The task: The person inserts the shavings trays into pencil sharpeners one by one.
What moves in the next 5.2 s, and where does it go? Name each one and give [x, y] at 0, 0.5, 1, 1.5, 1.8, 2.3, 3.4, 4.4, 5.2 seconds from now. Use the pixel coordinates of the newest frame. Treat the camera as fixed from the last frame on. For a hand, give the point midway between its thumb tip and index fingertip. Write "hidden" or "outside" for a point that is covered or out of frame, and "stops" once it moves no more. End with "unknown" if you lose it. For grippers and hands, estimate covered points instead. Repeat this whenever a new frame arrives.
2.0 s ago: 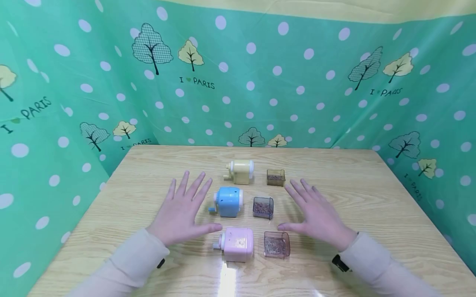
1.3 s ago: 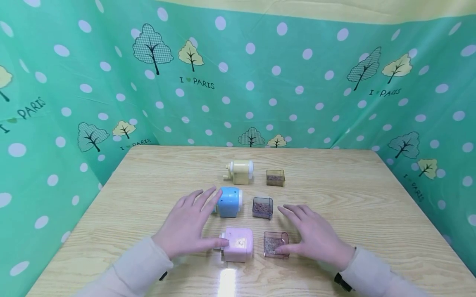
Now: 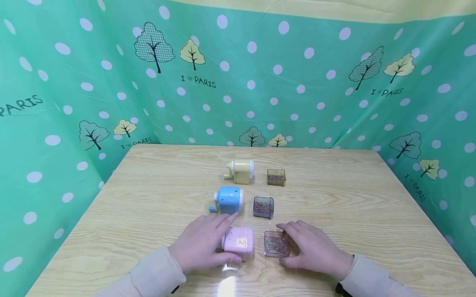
clear pink shavings tray: [277, 244] [277, 244] [277, 244] [277, 244] [277, 244] [276, 244] [268, 245] [260, 248] [257, 247]
right hand: [277, 245] [279, 247] [279, 247] [279, 248] [279, 247] [279, 247] [271, 247] [261, 251] [256, 251]

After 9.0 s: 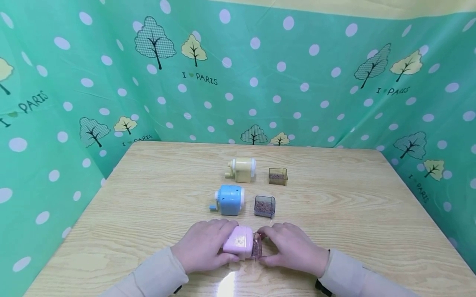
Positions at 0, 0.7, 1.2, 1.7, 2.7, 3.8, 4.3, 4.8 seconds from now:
right hand: [257, 249] [254, 249] [253, 249] [251, 249] [248, 250] [248, 252] [249, 251] [251, 242]

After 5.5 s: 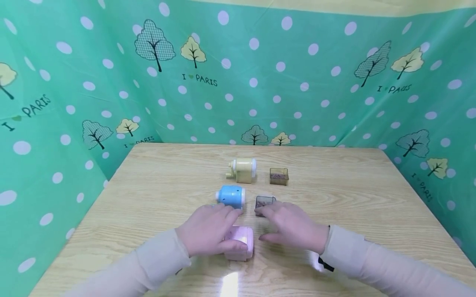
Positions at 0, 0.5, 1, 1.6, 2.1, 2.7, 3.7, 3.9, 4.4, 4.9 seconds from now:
left hand: [241, 230] [239, 212] [237, 202] [237, 197] [234, 197] stops
right hand: [255, 226] [261, 212] [265, 207] stops

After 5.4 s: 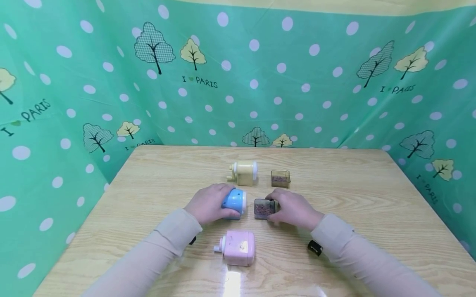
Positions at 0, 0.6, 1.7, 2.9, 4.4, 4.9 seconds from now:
clear grey shavings tray: [265, 210] [262, 210] [257, 210] [253, 211] stops
right hand: [266, 210] [263, 210] [256, 211] [253, 211] [249, 210] [248, 209]

